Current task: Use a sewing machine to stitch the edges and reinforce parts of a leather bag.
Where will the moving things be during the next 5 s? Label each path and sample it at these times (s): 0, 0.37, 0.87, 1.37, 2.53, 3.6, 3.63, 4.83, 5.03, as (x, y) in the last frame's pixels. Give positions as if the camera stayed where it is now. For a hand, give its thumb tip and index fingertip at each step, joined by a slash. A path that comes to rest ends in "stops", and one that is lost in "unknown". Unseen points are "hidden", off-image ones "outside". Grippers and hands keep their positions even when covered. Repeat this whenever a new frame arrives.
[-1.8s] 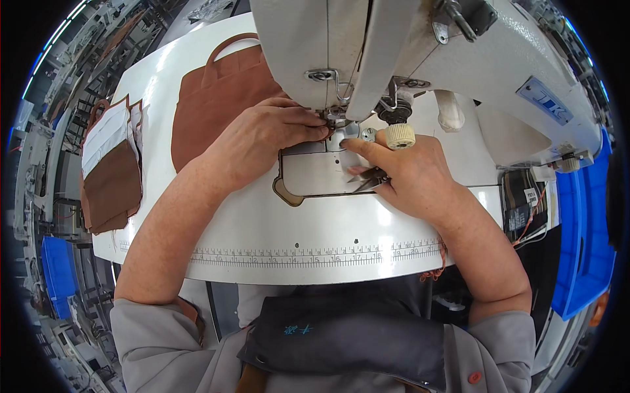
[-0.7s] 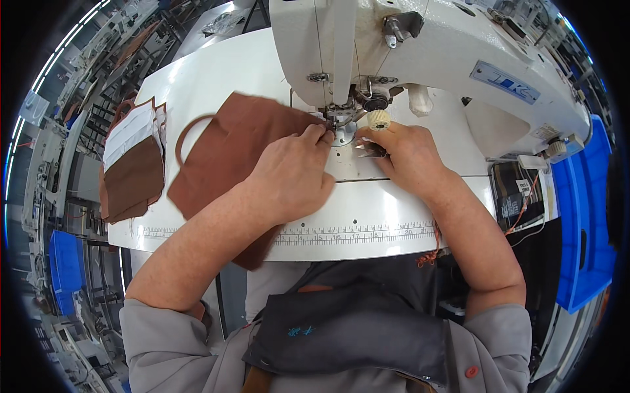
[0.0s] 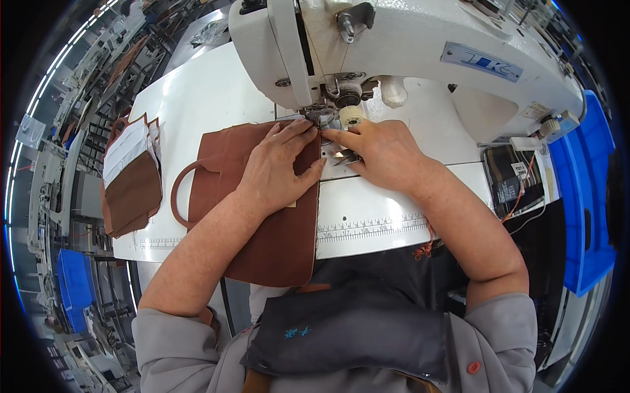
brown bag panel with handle and gold tag: (256, 201) (255, 198) (258, 202) (257, 201) (261, 206) (263, 212) stops
black thread snips on orange cord: (348, 157) (368, 126) (392, 134) stops
left hand: (318, 161)/(314, 129) (312, 157)/(308, 128) (301, 149)/(295, 120) (296, 140)/(285, 116) (309, 285)/(302, 214) (309, 280)/(316, 265) (309, 280)/(317, 265) (309, 273)/(305, 271) (269, 255)/(274, 243)
right hand: (351, 161)/(336, 136) (362, 140)/(363, 115) (464, 197)/(473, 194) (516, 200)/(528, 191) (322, 274)/(314, 261) (315, 283)/(310, 288) (315, 283)/(310, 289) (333, 275)/(324, 269) (331, 278)/(325, 272)

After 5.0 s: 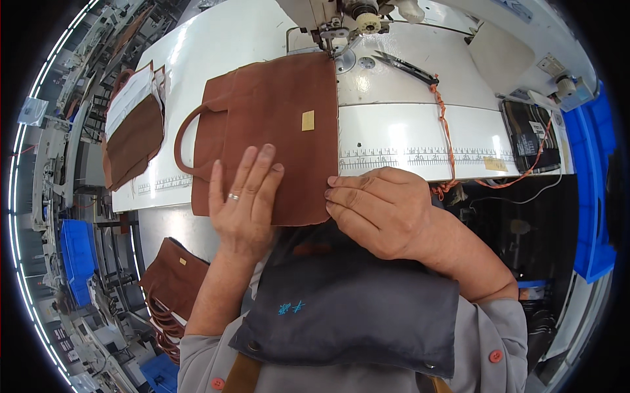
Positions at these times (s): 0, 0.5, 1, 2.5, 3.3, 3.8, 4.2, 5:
brown bag panel with handle and gold tag: (269, 140) (271, 140) (271, 136) (271, 110) (271, 96) (269, 82) (270, 80) (271, 75)
left hand: (274, 188)/(281, 175) (277, 215)/(305, 185) (306, 215)/(334, 168) (336, 160)/(346, 140) (331, 144)/(345, 127) (323, 146)/(337, 111) (300, 136)/(320, 104) (303, 145)/(337, 130)
right hand: (343, 214)/(336, 204) (348, 213)/(347, 210) (356, 223)/(351, 214) (353, 193)/(350, 186) (357, 170)/(360, 162) (351, 146)/(355, 134) (352, 141)/(355, 128) (362, 134)/(364, 131)

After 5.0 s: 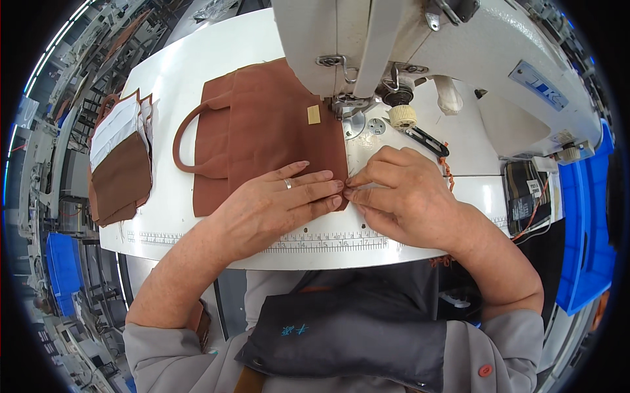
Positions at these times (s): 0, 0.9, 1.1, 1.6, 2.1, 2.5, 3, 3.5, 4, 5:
brown bag panel with handle and gold tag: (271, 133) (263, 84) (260, 85) (252, 93) (238, 115) (241, 108) (244, 104) (242, 103) (239, 103) (236, 113)
left hand: (303, 215)/(339, 201) (284, 128)/(329, 122) (286, 128)/(330, 121) (289, 134)/(332, 118) (307, 141)/(325, 124) (306, 139)/(327, 122) (307, 135)/(331, 118) (307, 141)/(331, 126) (315, 145)/(332, 130) (314, 137)/(331, 121)
right hand: (365, 207)/(367, 204) (359, 157)/(348, 127) (361, 156)/(350, 128) (359, 155)/(351, 129) (360, 155)/(356, 132) (357, 156)/(352, 130) (355, 158)/(352, 139) (358, 159)/(348, 133) (358, 159)/(348, 131) (359, 153)/(356, 131)

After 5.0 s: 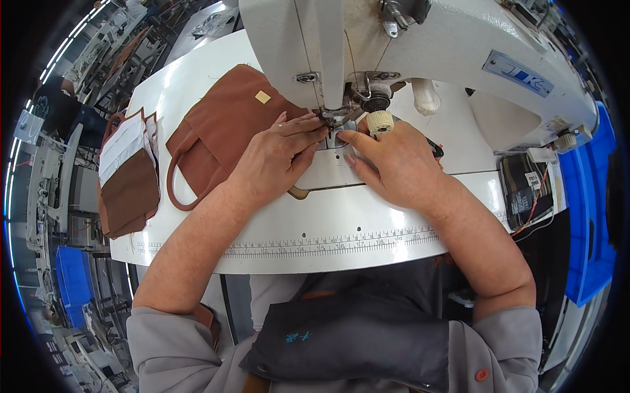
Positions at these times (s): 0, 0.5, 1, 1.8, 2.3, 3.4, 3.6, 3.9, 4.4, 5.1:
brown bag panel with handle and gold tag: (234, 128) (252, 198) (261, 206) (261, 199) (261, 200) (265, 177) (265, 177) (265, 177) (262, 151) (263, 151)
left hand: (309, 146)/(325, 130) (320, 166)/(324, 134) (323, 167)/(325, 132) (312, 188)/(328, 157) (317, 191)/(333, 163) (326, 191)/(328, 161) (325, 193)/(328, 160) (324, 196)/(327, 161) (318, 159)/(321, 129) (313, 188)/(321, 156)
right hand: (353, 159)/(349, 138) (354, 157)/(350, 136) (355, 163)/(348, 149) (353, 203)/(348, 191) (356, 202)/(344, 190) (358, 168)/(349, 157) (357, 167)/(347, 158) (358, 172)/(346, 163) (353, 163)/(345, 143) (357, 164)/(348, 151)

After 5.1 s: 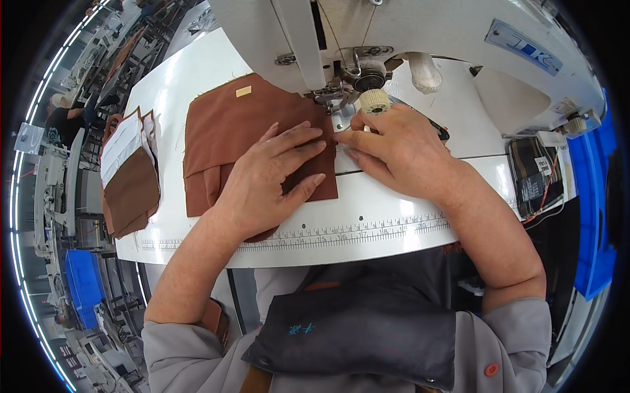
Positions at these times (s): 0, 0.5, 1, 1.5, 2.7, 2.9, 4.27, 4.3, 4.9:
brown bag panel with handle and gold tag: (259, 140) (260, 142) (261, 143) (261, 143) (257, 136) (254, 128) (252, 114) (252, 112) (234, 128)
left hand: (313, 177)/(320, 142) (314, 154)/(323, 142) (313, 156)/(321, 145) (316, 154)/(321, 144) (323, 175)/(324, 137) (318, 158)/(322, 124) (313, 133)/(317, 109) (314, 131)/(317, 110) (292, 157)/(302, 130)
right hand: (359, 149)/(348, 137) (355, 181)/(340, 165) (353, 176)/(345, 165) (353, 174)/(345, 161) (356, 168)/(347, 144) (354, 162)/(344, 131) (384, 84)/(376, 98) (383, 85)/(376, 99) (369, 102)/(375, 104)

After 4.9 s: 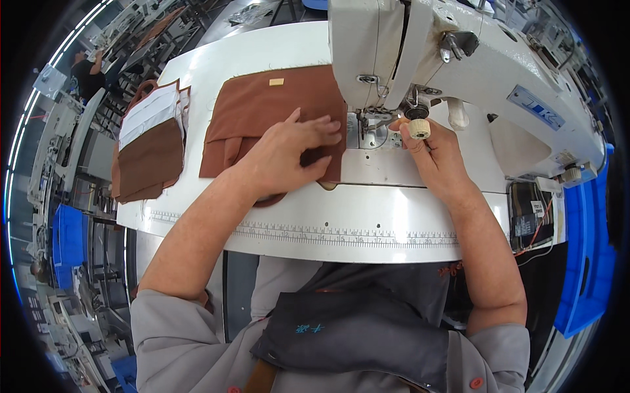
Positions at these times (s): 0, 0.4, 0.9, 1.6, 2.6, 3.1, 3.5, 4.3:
brown bag panel with handle and gold tag: (276, 123) (274, 213) (274, 199) (259, 228) (173, 280) (175, 295) stops
left hand: (323, 161)/(337, 140) (243, 261)/(245, 243) (185, 266)/(192, 259) (220, 280)/(213, 260) (142, 270)/(134, 284) (163, 315)/(157, 313) (184, 307)/(171, 301) (153, 309)/(145, 306)
right hand: (401, 128)/(404, 131) (386, 146)/(389, 140) (371, 180)/(366, 151) (385, 189)/(365, 159) (403, 147)/(393, 137) (412, 140)/(404, 132) (411, 144)/(402, 134) (408, 147)/(398, 135)

